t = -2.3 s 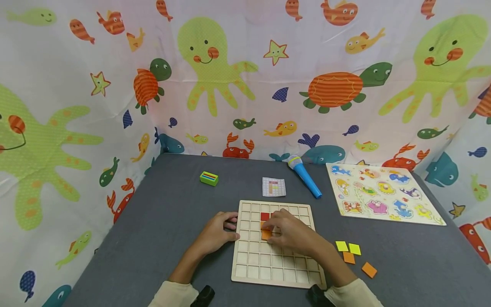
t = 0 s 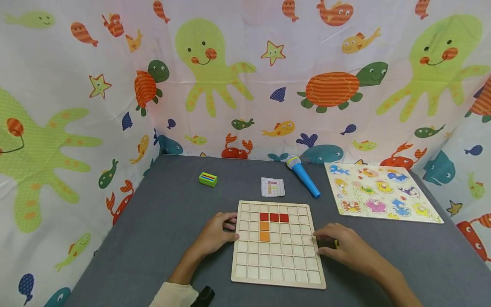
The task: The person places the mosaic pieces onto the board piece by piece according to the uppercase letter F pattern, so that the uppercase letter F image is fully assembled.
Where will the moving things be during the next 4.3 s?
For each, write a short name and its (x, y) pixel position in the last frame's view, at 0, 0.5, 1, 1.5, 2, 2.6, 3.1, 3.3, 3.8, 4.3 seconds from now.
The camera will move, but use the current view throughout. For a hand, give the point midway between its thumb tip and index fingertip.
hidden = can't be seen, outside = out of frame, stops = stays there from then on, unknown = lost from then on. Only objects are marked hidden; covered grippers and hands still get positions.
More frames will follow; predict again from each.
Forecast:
orange square mosaic tile: (348, 256) (348, 256) (348, 256) (348, 259) (347, 260) (331, 251) (312, 246) (305, 244) (288, 245) (275, 247)
right hand: (314, 242) (331, 246) (342, 250) (344, 255) (345, 257) (328, 251) (308, 245) (302, 244) (287, 244) (274, 246)

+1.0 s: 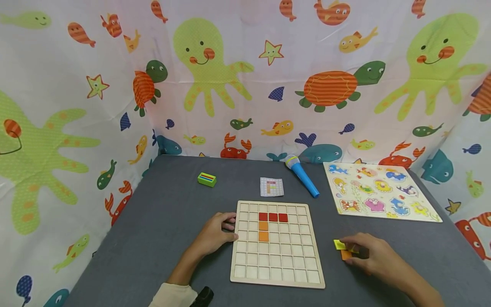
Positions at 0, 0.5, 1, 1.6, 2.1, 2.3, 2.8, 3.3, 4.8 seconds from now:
orange square mosaic tile: (346, 255) (346, 258) (346, 259) (330, 250) (311, 245) (304, 244) (287, 244) (274, 247) (263, 247)
right hand: (341, 250) (343, 254) (344, 256) (327, 250) (307, 245) (301, 243) (285, 244) (273, 246) (272, 243)

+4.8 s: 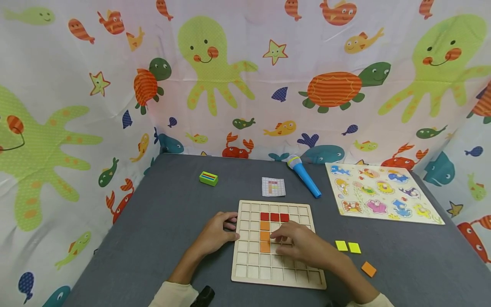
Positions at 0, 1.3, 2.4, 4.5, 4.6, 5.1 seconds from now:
orange square mosaic tile: (369, 269) hidden (371, 271) (285, 257) (282, 257) (268, 256)
right hand: (274, 243) (347, 258) (365, 266) (283, 257) (279, 257) (267, 257)

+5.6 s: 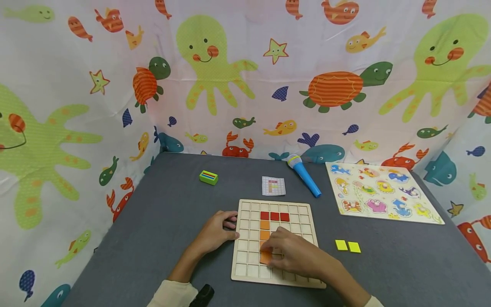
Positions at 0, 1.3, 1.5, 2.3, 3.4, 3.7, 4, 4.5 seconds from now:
yellow square mosaic tile: (341, 245) (341, 245) (341, 245) (341, 245) (341, 245) (342, 245) (340, 245) (328, 243)
right hand: (265, 256) (278, 249) (287, 247) (321, 246) (339, 243) (339, 245) (337, 245) (325, 242)

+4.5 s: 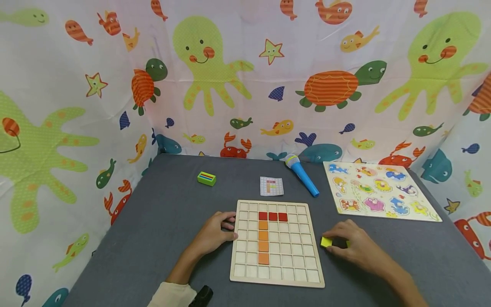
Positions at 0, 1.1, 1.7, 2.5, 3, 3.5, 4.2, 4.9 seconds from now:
yellow square mosaic tile: (326, 242) (285, 237) (276, 235) stops
right hand: (323, 241) (285, 236) (275, 235) (275, 235) (278, 233) (299, 235) (331, 241) (350, 245)

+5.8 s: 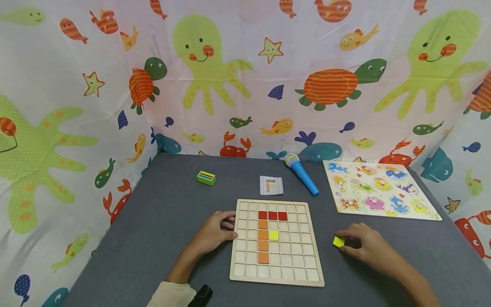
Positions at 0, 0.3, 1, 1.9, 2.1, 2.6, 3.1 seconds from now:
yellow square mosaic tile: (338, 242) (324, 238) (301, 237) (286, 235) (285, 235) (284, 235) hidden
right hand: (336, 241) (322, 237) (301, 236) (287, 235) stops

